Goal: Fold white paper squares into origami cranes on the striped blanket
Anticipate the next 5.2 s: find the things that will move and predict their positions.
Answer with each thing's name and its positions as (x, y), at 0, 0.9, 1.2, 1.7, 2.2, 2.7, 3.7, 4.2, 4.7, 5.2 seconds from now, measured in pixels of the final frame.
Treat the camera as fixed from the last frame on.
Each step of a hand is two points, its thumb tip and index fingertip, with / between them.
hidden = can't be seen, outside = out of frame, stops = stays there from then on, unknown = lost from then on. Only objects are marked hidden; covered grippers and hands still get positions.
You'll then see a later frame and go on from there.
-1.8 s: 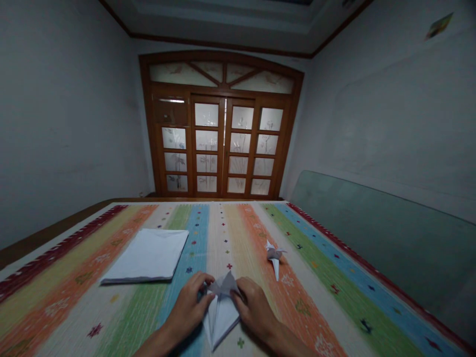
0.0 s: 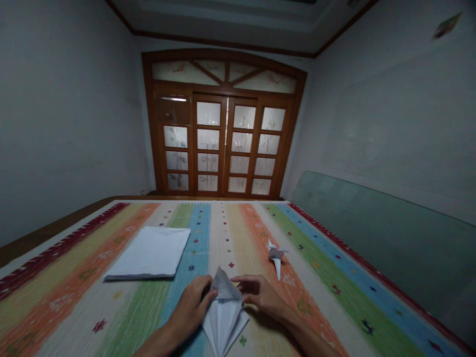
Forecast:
partly folded white origami paper: (223, 311) (224, 316) (225, 317) (225, 317) (225, 317) (225, 310) (224, 297) (224, 295) (225, 297) (225, 300)
left hand: (216, 290)/(212, 298) (218, 294)/(215, 300) (217, 298)/(217, 302) (209, 315)/(223, 313) (203, 321)/(222, 322) (212, 314)/(224, 308) (214, 305)/(222, 296) (216, 299)/(220, 299) (216, 302)/(221, 302) (204, 304)/(225, 291)
right hand: (238, 307)/(231, 286) (230, 313)/(225, 291) (233, 303)/(228, 300) (241, 306)/(229, 309) (241, 304)/(230, 311) (237, 302)/(227, 307) (235, 319)/(224, 302) (235, 316)/(223, 309) (237, 304)/(230, 307) (238, 298)/(230, 299)

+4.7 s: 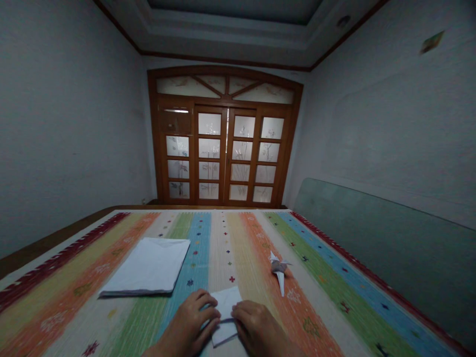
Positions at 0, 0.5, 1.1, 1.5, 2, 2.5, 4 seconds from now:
left hand: (216, 320)/(222, 320) (203, 323)/(226, 308) (212, 301)/(215, 290) (210, 291)/(207, 276) (209, 305)/(212, 299) (219, 329)/(227, 324) (214, 317)/(221, 322)
right hand: (238, 323)/(231, 326) (239, 316)/(231, 317) (236, 321)/(225, 320) (230, 311)/(234, 322) (238, 309)/(232, 300) (242, 315)/(233, 301) (248, 299)/(236, 292)

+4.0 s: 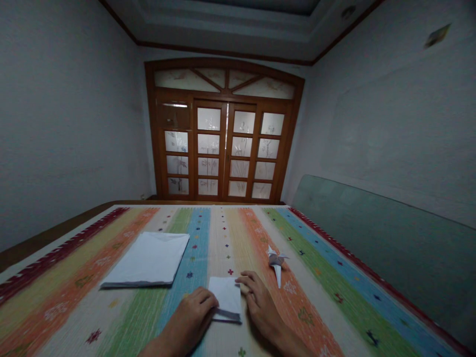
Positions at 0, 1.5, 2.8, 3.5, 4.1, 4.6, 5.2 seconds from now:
partly folded white origami paper: (225, 299) (223, 311) (221, 314) (225, 311) (225, 309) (221, 313) (219, 316)
left hand: (213, 307)/(219, 312) (211, 298)/(220, 285) (207, 300)/(219, 280) (213, 296)/(221, 280) (214, 301)/(218, 282) (215, 305)/(216, 299) (222, 292)/(220, 302)
right hand: (246, 290)/(235, 284) (237, 302)/(226, 289) (238, 303)/(227, 290) (236, 296)/(228, 286) (237, 283)/(233, 278) (235, 306)/(226, 286) (229, 311)/(223, 292)

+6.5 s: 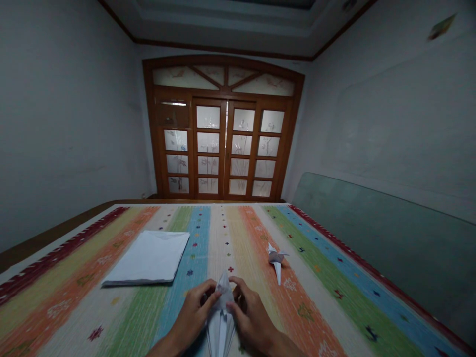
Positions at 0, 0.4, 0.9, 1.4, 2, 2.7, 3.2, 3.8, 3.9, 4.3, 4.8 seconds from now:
partly folded white origami paper: (221, 316) (225, 324) (225, 325) (227, 323) (227, 322) (224, 320) (225, 321) (227, 311) (223, 302) stops
left hand: (223, 290)/(220, 303) (229, 306)/(228, 314) (222, 299)/(231, 310) (226, 303)/(228, 312) (225, 298)/(225, 313) (212, 313)/(225, 311) (210, 322)/(221, 328) (217, 317)/(222, 313) stops
right hand: (228, 304)/(225, 282) (226, 298)/(228, 299) (229, 297)/(228, 303) (229, 298)/(228, 304) (228, 298)/(228, 302) (237, 310)/(226, 310) (242, 322)/(229, 324) (235, 313)/(225, 310) (231, 329)/(225, 308) (233, 327)/(226, 300) (239, 317)/(231, 312)

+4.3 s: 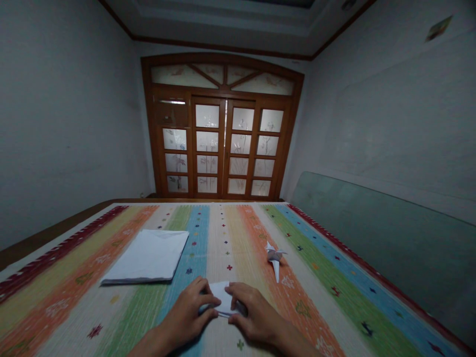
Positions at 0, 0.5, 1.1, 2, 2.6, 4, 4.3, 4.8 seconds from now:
left hand: (216, 312)/(222, 308) (215, 315)/(221, 309) (210, 302)/(215, 304) (209, 301)/(219, 297) (209, 300)/(224, 299) (214, 310)/(218, 301) (211, 310)/(218, 303) (211, 301)/(216, 306)
right hand: (232, 324)/(225, 298) (237, 315)/(230, 309) (236, 307)/(233, 306) (236, 308)/(225, 298) (236, 304)/(226, 309) (237, 308)/(234, 308) (237, 307)/(235, 307) (236, 305)/(228, 298)

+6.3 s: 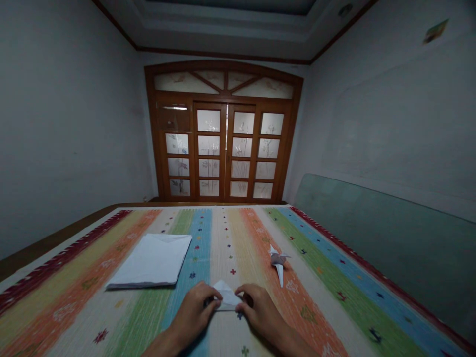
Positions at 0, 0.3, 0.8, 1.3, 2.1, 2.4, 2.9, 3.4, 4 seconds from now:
partly folded white origami paper: (227, 297) (227, 297) (228, 299) (226, 306) (225, 305) (224, 307) (223, 307) (226, 307) (229, 307)
left hand: (217, 303)/(221, 304) (216, 301)/(219, 302) (216, 303)/(225, 298) (214, 314)/(223, 301) (216, 311)/(224, 293) (218, 303)/(224, 296) (212, 299)/(220, 304) (218, 305)/(221, 306) (218, 320)/(236, 308)
right hand: (240, 308)/(235, 297) (239, 306)/(236, 297) (238, 306)/(237, 302) (238, 306)/(237, 303) (239, 303)/(232, 303) (240, 305)/(232, 305) (239, 303)/(229, 305) (242, 312)/(229, 308) (237, 310)/(233, 317)

